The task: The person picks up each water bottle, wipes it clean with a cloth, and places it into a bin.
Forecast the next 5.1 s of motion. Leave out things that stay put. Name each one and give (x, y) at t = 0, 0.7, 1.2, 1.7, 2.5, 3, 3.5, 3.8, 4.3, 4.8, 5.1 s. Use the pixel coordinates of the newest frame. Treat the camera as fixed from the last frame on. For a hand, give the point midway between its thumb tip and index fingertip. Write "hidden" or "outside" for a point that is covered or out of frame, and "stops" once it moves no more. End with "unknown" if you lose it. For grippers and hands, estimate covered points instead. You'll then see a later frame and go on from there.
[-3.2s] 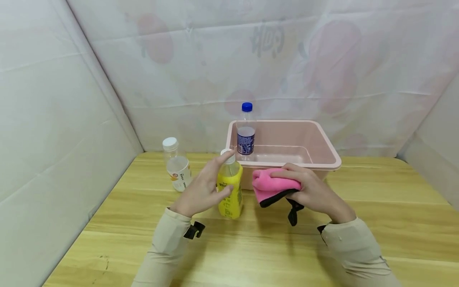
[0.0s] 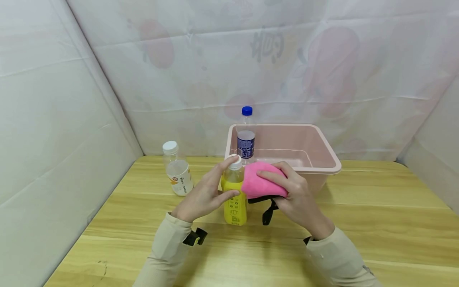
pink cloth with black trim: (263, 182) (255, 207) (254, 217) (255, 203) (259, 183) (255, 203) (251, 218) (253, 215) (257, 191) (260, 180) (258, 183)
right hand: (274, 182) (268, 208) (267, 214) (268, 201) (275, 186) (267, 207) (265, 217) (267, 214) (269, 191) (275, 184) (273, 188)

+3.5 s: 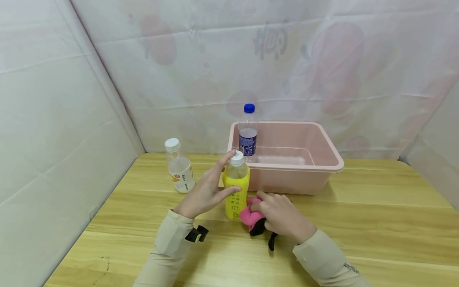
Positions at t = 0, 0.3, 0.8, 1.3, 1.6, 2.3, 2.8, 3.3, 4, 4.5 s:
pink cloth with black trim: (253, 216) (255, 213) (259, 189) (263, 178) (261, 181) (255, 213) (255, 213) (259, 187) (263, 179) (257, 209)
right hand: (267, 215) (268, 212) (272, 189) (277, 182) (276, 186) (268, 212) (268, 211) (274, 189) (276, 182) (269, 208)

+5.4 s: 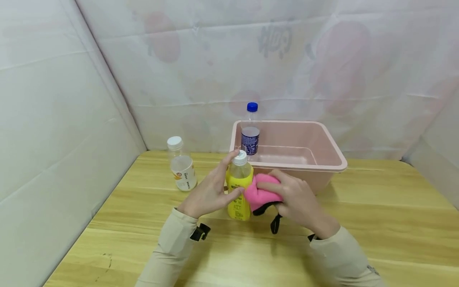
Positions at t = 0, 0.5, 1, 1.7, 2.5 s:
pink cloth with black trim: (263, 193) (267, 179) (276, 175) (273, 171) hidden
right hand: (276, 192) (281, 181) (291, 177) (285, 175) unknown

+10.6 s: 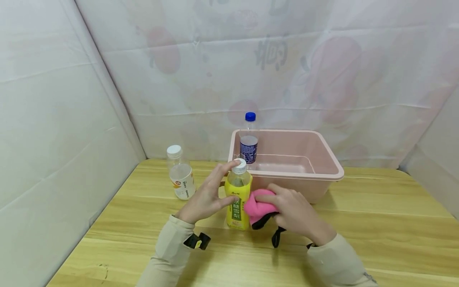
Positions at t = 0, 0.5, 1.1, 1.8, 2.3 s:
pink cloth with black trim: (261, 207) (264, 196) (264, 198) (258, 224) (263, 200)
right hand: (274, 206) (278, 197) (277, 200) (270, 222) (277, 203)

